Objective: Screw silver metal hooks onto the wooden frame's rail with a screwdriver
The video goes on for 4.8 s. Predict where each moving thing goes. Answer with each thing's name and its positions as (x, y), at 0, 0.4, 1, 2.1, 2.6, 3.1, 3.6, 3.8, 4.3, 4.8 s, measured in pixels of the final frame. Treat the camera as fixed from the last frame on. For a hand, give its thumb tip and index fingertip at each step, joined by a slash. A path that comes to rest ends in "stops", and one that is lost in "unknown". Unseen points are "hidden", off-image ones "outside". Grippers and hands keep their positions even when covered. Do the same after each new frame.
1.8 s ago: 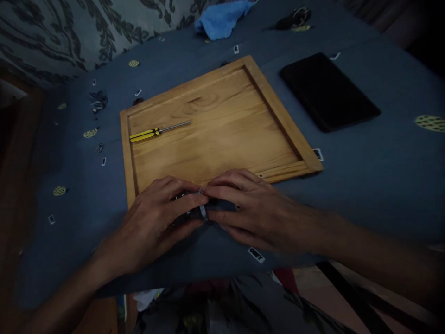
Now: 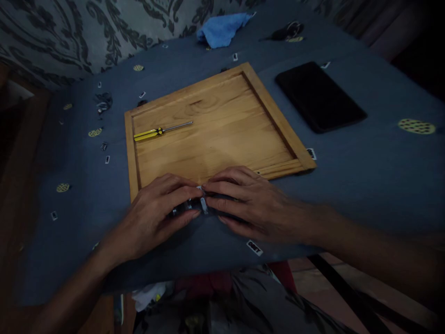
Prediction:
yellow and black screwdriver: (160, 131) (160, 131) (160, 131) (158, 135) (144, 136) (134, 171) (155, 189) (160, 187) (166, 183) (168, 186)
left hand: (198, 210)/(206, 195) (197, 210)/(206, 198) (197, 210)/(203, 190) (157, 145)/(153, 132) (135, 129)/(134, 126) (132, 135)/(127, 112) (152, 166)/(161, 133) (157, 169)/(164, 131) (162, 168)/(174, 137) (165, 172)/(180, 143)

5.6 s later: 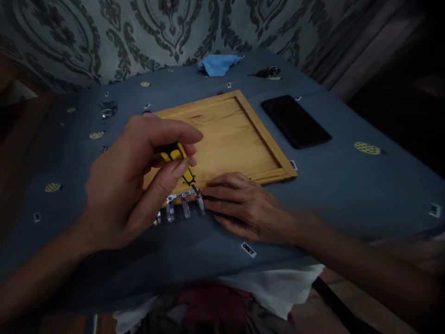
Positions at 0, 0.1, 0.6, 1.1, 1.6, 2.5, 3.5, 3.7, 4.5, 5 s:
yellow and black screwdriver: (186, 173) (185, 162) (187, 162) (173, 163) (182, 167) (186, 164) (185, 161) (172, 154) (182, 172) (183, 174)
left hand: (184, 166)/(207, 141) (189, 169)/(206, 141) (195, 173)/(214, 141) (190, 164)/(202, 135) (194, 173)/(202, 130) (198, 174)/(207, 143) (185, 168)/(206, 137) (171, 146)/(190, 104) (179, 191)/(188, 195) unknown

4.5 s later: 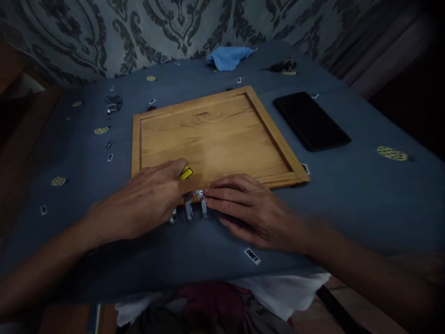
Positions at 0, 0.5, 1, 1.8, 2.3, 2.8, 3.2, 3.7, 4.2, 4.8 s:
yellow and black screwdriver: (186, 173) (187, 175) (188, 177) (189, 177) (182, 172) (164, 154) (171, 159) (188, 167) stops
right hand: (221, 217)/(201, 204) (221, 216)/(201, 203) (218, 221)/(198, 183) (202, 216)/(193, 181) (202, 215)/(196, 186) (202, 217)/(195, 182) (202, 218)/(195, 184) stops

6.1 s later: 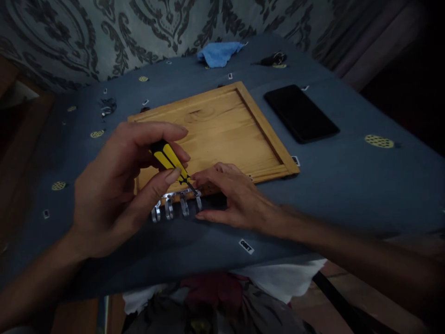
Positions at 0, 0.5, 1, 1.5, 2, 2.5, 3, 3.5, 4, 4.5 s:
yellow and black screwdriver: (178, 168) (183, 174) (172, 162) (182, 170) (184, 168) (183, 171) (179, 172) (168, 164) (179, 169) (180, 170)
left hand: (184, 178)/(197, 131) (190, 184)/(208, 137) unknown

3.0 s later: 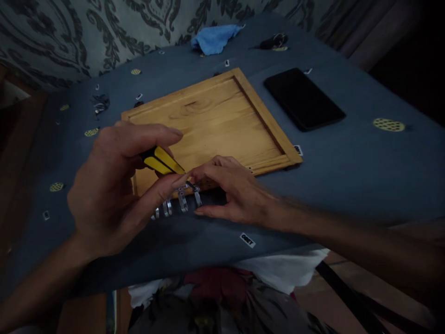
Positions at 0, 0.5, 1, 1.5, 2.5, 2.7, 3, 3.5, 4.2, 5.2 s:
yellow and black screwdriver: (171, 167) (158, 158) (169, 163) (172, 164) (169, 180) (165, 178) (165, 168) (151, 164) (171, 171) (174, 172)
left hand: (183, 183)/(178, 136) (158, 166)/(131, 105) (172, 170)/(172, 117) (174, 178)/(173, 126) (170, 187)/(175, 140) (169, 181)/(175, 156) (181, 174)/(168, 117) (149, 164)/(146, 117) (177, 176)/(188, 144) (176, 177)/(183, 164)
right hand: (192, 211)/(188, 180) (193, 212)/(188, 179) (193, 211)/(187, 180) (193, 210)/(189, 180) (191, 214)/(190, 190) (191, 214)/(190, 189) (192, 213)/(190, 190) (191, 212)/(190, 188) (192, 211)/(191, 182) (193, 212)/(191, 183)

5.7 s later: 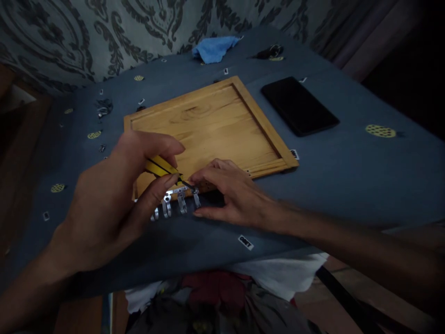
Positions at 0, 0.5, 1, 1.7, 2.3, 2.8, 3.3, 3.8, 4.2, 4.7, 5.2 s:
yellow and black screwdriver: (170, 172) (177, 180) (181, 187) (170, 177) (174, 173) (168, 161) (166, 160) (172, 163) (178, 166) (176, 163) (176, 169)
left hand: (168, 179)/(178, 157) (173, 188)/(189, 170) (172, 195)/(192, 181) (169, 183)/(172, 163) (183, 184)/(181, 154) (180, 164)/(175, 142) (175, 166)/(170, 123) (180, 170)/(177, 128) (187, 177)/(187, 128) (179, 172)/(189, 127) (184, 177)/(190, 127)

